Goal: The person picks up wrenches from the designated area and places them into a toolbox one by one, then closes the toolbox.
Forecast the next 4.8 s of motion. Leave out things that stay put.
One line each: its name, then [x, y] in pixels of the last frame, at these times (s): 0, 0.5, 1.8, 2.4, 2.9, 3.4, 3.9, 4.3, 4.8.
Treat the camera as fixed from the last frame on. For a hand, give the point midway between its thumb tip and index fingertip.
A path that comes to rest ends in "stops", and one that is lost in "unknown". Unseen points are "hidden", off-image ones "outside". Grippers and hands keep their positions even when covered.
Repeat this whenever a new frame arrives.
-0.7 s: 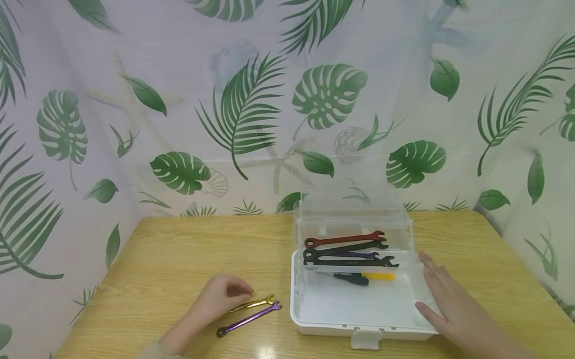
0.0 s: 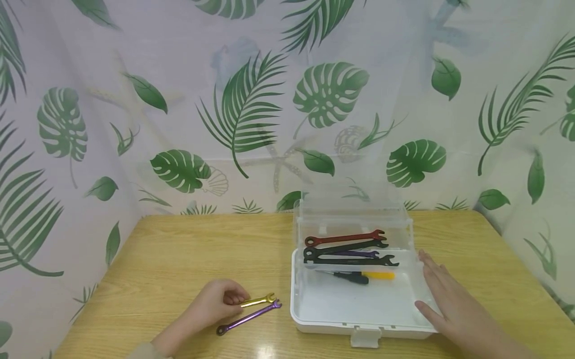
gold wrench: [247, 303] [248, 303] [248, 301] [249, 294] [249, 273] [256, 256] [278, 241] [304, 236] [327, 238]
left hand: [258, 296] [256, 296] [258, 295] [258, 287] [257, 267] [265, 251] [284, 237] [307, 232] [329, 234]

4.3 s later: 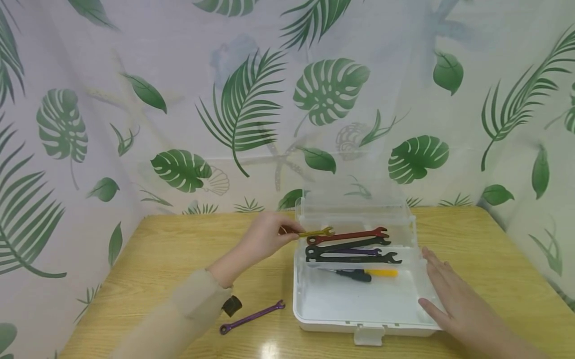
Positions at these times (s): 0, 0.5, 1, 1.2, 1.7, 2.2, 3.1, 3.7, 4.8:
gold wrench: [305, 234] [329, 237] [351, 240] [358, 241] [360, 244] [357, 246] stops
left hand: [309, 230] [331, 232] [350, 235] [355, 236] [358, 238] [355, 238] [347, 240] [340, 232] [296, 247]

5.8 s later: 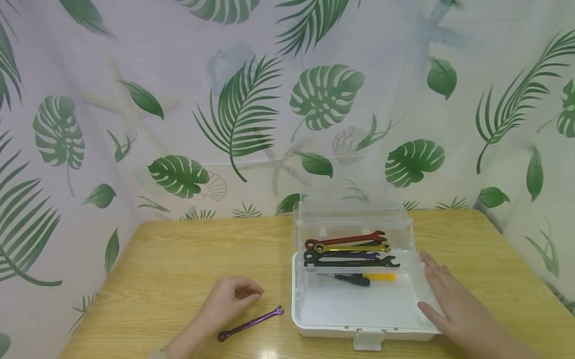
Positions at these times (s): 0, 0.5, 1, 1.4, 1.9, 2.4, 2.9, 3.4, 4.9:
shiny purple wrench: [252, 322] [252, 322] [260, 319] [260, 319] [257, 319] [260, 320] [260, 316] [258, 302] [319, 254]
left hand: [273, 285] [273, 301] [272, 311] [271, 310] [271, 309] [271, 310] [271, 307] [269, 294] [320, 248]

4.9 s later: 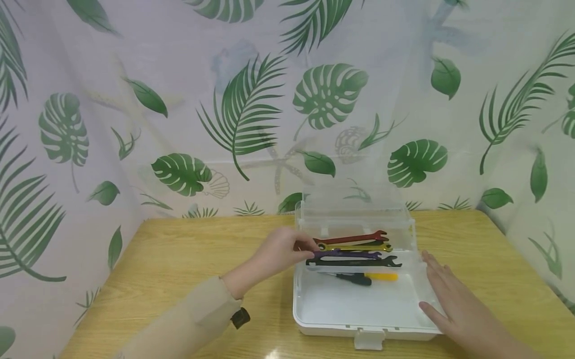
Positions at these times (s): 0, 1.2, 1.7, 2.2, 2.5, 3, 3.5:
shiny purple wrench: [321, 253] [364, 244] [362, 250] [359, 264] stops
left hand: [322, 247] [362, 241] [361, 243] [362, 244] [359, 241] [351, 231] [329, 216]
right hand: [417, 271] [416, 271] [416, 271] [416, 272] [416, 272] [416, 269] [419, 248]

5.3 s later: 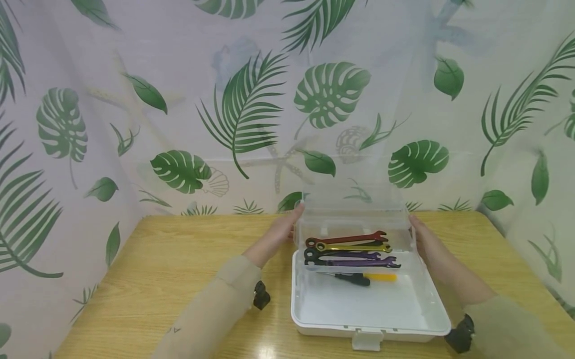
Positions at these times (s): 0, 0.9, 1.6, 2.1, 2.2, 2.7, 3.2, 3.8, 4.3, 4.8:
white toolbox with clear lid: [358, 268] [360, 268] [361, 265] [363, 264] [364, 265] [366, 272] [368, 282] [370, 284] [371, 287] [370, 289]
left hand: [311, 209] [313, 208] [312, 205] [312, 211] [311, 213] [314, 231] [309, 242] [310, 268] [309, 282] [309, 285]
right hand: [405, 210] [409, 211] [413, 207] [422, 213] [424, 215] [431, 231] [436, 247] [434, 270] [429, 281] [426, 287]

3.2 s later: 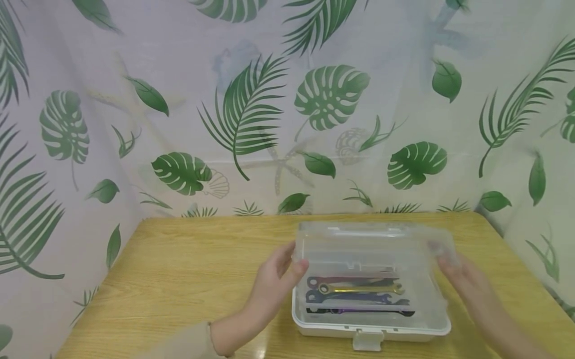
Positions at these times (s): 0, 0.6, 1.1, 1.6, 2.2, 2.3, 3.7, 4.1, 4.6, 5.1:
left hand: [310, 243] [311, 269] [309, 283] [310, 286] [310, 285] [311, 286] [352, 305] [360, 298] [367, 298] [368, 297]
right hand: [435, 247] [434, 270] [429, 281] [425, 288] [426, 289] [426, 288] [389, 305] [386, 306] stops

